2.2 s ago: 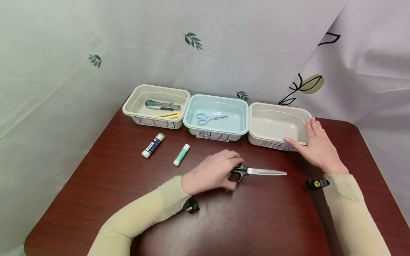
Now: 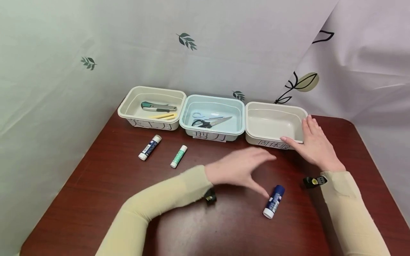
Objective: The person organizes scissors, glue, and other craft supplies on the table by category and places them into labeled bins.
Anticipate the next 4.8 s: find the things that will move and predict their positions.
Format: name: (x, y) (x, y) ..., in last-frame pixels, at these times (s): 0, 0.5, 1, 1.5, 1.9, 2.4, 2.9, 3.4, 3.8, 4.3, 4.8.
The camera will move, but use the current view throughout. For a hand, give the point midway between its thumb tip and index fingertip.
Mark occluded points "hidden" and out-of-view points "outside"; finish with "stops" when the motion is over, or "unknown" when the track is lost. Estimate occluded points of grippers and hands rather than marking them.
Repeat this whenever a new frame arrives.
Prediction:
blue-capped glue stick: (274, 201) (293, 217) (300, 222) (298, 223) (298, 219) (297, 206) (290, 185) (277, 160) (265, 133) (263, 118) (261, 116)
left hand: (271, 178) (298, 222) (307, 236) (304, 235) (305, 229) (305, 215) (298, 190) (285, 162) (272, 134) (269, 118) (266, 115)

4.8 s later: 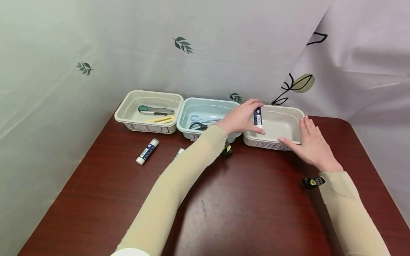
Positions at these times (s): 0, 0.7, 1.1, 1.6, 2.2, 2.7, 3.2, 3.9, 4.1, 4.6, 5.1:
blue-capped glue stick: (258, 118) (263, 134) stops
green and white glue stick: (180, 152) (180, 152) (180, 152) (180, 152) (180, 152) (180, 152) (180, 152) (180, 152) (180, 152) (171, 163) (172, 164)
left hand: (263, 117) (260, 112) (257, 111) (243, 106) (222, 116) (205, 129) (185, 139) (177, 155) (177, 159) (174, 161) (175, 163)

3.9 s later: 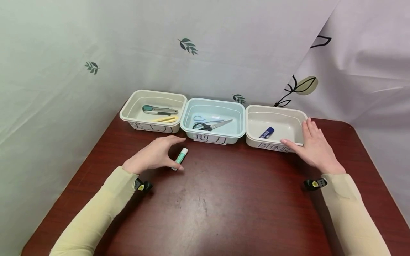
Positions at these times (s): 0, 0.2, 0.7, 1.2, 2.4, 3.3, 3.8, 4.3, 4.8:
green and white glue stick: (180, 159) (180, 159) (179, 159) (180, 160) (193, 155) (220, 161) (238, 163) (253, 148) (261, 123)
left hand: (180, 154) (180, 158) (178, 160) (179, 162) (191, 157) (219, 164) (238, 165) (254, 151) (261, 123)

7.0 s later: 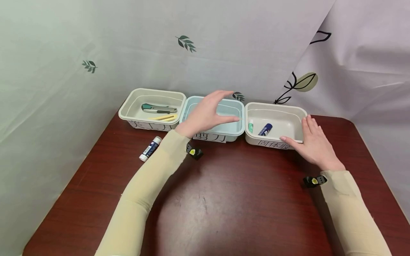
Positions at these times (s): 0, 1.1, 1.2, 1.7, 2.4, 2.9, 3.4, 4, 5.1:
navy glue stick with white ends: (150, 149) (150, 149) (150, 149) (150, 149) (150, 149) (150, 149) (150, 148) (150, 148) (164, 144)
left hand: (235, 104) (188, 115) (184, 117) (167, 127) (156, 138) (151, 144) (150, 144) (149, 143) (164, 142)

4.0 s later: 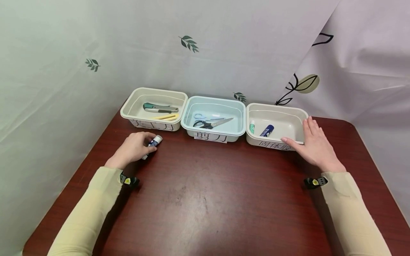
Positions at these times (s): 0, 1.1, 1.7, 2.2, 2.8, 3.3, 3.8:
navy glue stick with white ends: (152, 146) (166, 143) (186, 147) (207, 149) (229, 145) (245, 145) hidden
left hand: (150, 143) (165, 141) (186, 145) (209, 147) (231, 144) (247, 143) unknown

